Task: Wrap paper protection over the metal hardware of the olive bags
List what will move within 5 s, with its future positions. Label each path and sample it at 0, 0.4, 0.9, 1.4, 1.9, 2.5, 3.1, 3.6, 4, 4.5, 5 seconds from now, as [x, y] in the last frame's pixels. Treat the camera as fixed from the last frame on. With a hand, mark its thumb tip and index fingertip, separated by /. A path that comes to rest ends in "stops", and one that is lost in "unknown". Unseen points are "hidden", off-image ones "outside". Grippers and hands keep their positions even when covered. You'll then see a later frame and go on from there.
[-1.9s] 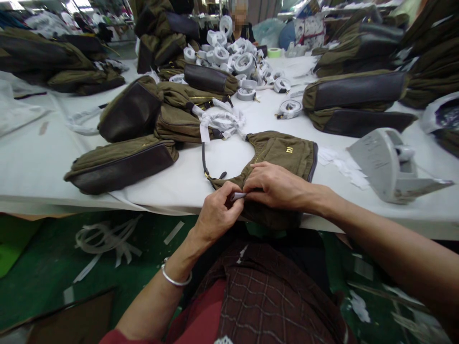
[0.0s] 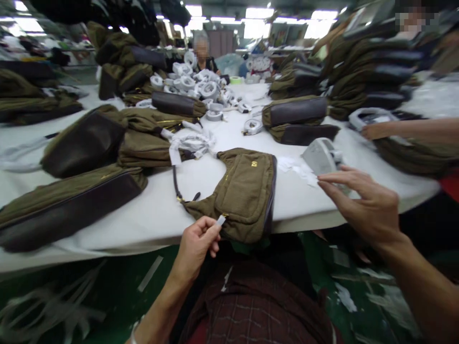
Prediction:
small white wrapping paper: [221, 221] [236, 219] [240, 220] [231, 222] [208, 242] [211, 230] [211, 229] [214, 238] [204, 237] stops
left hand: [222, 223]/[217, 232] [225, 223]/[218, 229] [227, 224]/[217, 230] [224, 221]/[215, 229] [222, 232]/[219, 239] [227, 231]/[224, 237] [225, 229]/[223, 239] [230, 236]/[230, 244] [227, 232]/[223, 239] [223, 237]/[225, 244] [225, 237]/[224, 243]
right hand: [322, 185]/[319, 182] [361, 166]/[358, 174] [366, 170]/[369, 172] [363, 194]/[365, 199] [228, 253]/[227, 257] [230, 231]/[230, 237] [229, 231]/[228, 236] [224, 230]/[227, 236] [232, 225]/[229, 240] [227, 228]/[228, 238] [227, 233]/[226, 232]

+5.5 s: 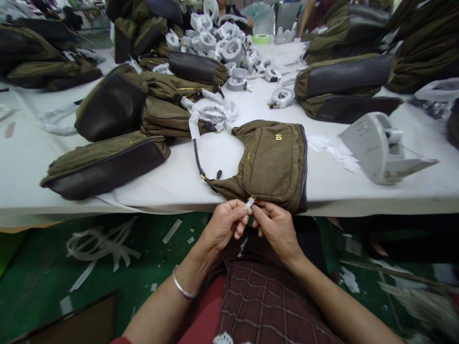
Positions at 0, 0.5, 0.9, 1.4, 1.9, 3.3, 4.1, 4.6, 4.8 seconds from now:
olive shoulder bag: [271, 165] [271, 165] [274, 169] [281, 159] [256, 141] [263, 141] stops
small white wrapping paper: [250, 204] [250, 212] [262, 220] [305, 158] stops
small white wrapping paper: hidden hidden hidden hidden hidden [275, 196] [266, 191] [270, 188] [271, 188]
left hand: [251, 206]/[246, 214] [253, 213]/[251, 220] [222, 181]/[233, 179] [236, 203]/[237, 210] [269, 194]/[266, 200] [280, 198]/[284, 191] [261, 187]/[259, 193] [267, 188]/[266, 191] [267, 188]/[269, 190]
right hand: [252, 205]/[248, 207] [252, 202]/[245, 213] [264, 209]/[254, 216] [296, 192]/[293, 201] [289, 170]/[288, 154] [291, 196]/[284, 200] [281, 186]/[279, 188] stops

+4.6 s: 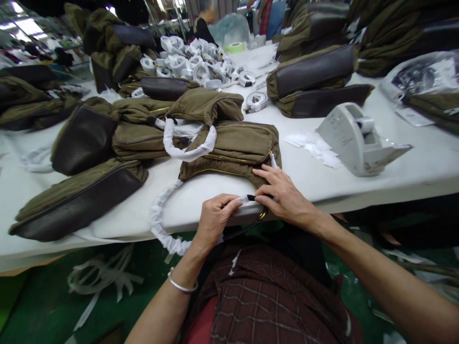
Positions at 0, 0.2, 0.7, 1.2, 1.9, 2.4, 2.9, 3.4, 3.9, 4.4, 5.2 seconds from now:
small white wrapping paper: [245, 201] [247, 200] [260, 200] [248, 200] [243, 203] [243, 203] [244, 204] [241, 203] [240, 205] [238, 205] [243, 211]
left hand: [241, 201]/[242, 204] [242, 200]/[245, 202] [258, 202]/[254, 203] [247, 204]/[247, 208] [244, 209]/[246, 204] [245, 210]/[246, 204] [240, 206]/[246, 207] [239, 207]/[241, 207] [242, 210]/[240, 205] [238, 209]/[235, 204] [246, 217]/[240, 220]
right hand: [257, 196]/[256, 199] [257, 197]/[255, 199] [265, 207]/[252, 186] [253, 207]/[246, 195] [249, 205]/[252, 205] [250, 204]/[249, 206] [248, 202]/[247, 205] [250, 201]/[246, 204] [246, 200]/[250, 206] [244, 208]/[240, 208] [253, 214]/[245, 213]

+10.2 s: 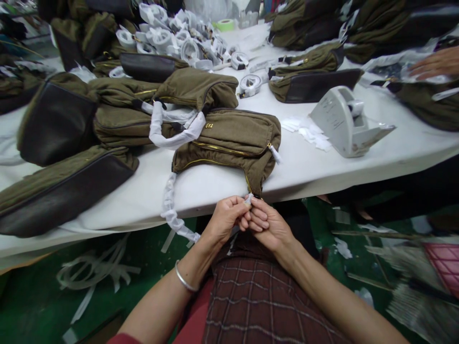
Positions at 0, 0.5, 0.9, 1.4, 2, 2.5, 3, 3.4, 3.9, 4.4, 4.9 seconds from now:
olive shoulder bag: [232, 140] [232, 140] [232, 140] [232, 140] [232, 140] [232, 140] [232, 140] [239, 147] [246, 141] outside [312, 50]
small white wrapping paper: [249, 199] [243, 198] [235, 197] [237, 199] [240, 199] [239, 197] [235, 199] [231, 201] [231, 201] hidden hidden
left hand: [253, 203]/[245, 212] [240, 204]/[242, 206] [232, 201]/[235, 204] [234, 203]/[237, 204] [241, 200]/[236, 207] [239, 201]/[234, 207] [240, 203]/[235, 211] [188, 164]/[190, 153] [170, 145]/[174, 147] [170, 150]/[176, 147] [165, 142]/[166, 135]
right hand: [251, 199]/[248, 203] [256, 207]/[251, 193] [257, 192]/[253, 193] [245, 197]/[243, 198] [248, 202]/[243, 203] [245, 196]/[238, 192] [239, 200]/[225, 191] [277, 138]/[280, 136] [287, 101]/[280, 104] outside [212, 114]/[198, 104]

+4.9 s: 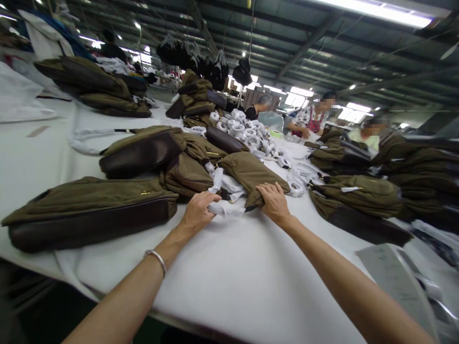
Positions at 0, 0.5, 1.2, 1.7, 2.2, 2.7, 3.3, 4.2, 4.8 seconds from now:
olive shoulder bag: [254, 176] [300, 176] [274, 263] [282, 272] [345, 322] [335, 312] [336, 304] outside outside
left hand: [216, 208]/[221, 202] [214, 196]/[209, 179] [201, 193]/[203, 190] [231, 225]/[226, 233] [283, 329]/outside [288, 334]/outside [295, 324]/[286, 338] outside outside
right hand: [264, 201]/[256, 187] [326, 141]/[327, 141] [285, 197]/[284, 193] outside/[244, 322] outside [334, 251]/[333, 239] [361, 267]/[357, 267] unknown

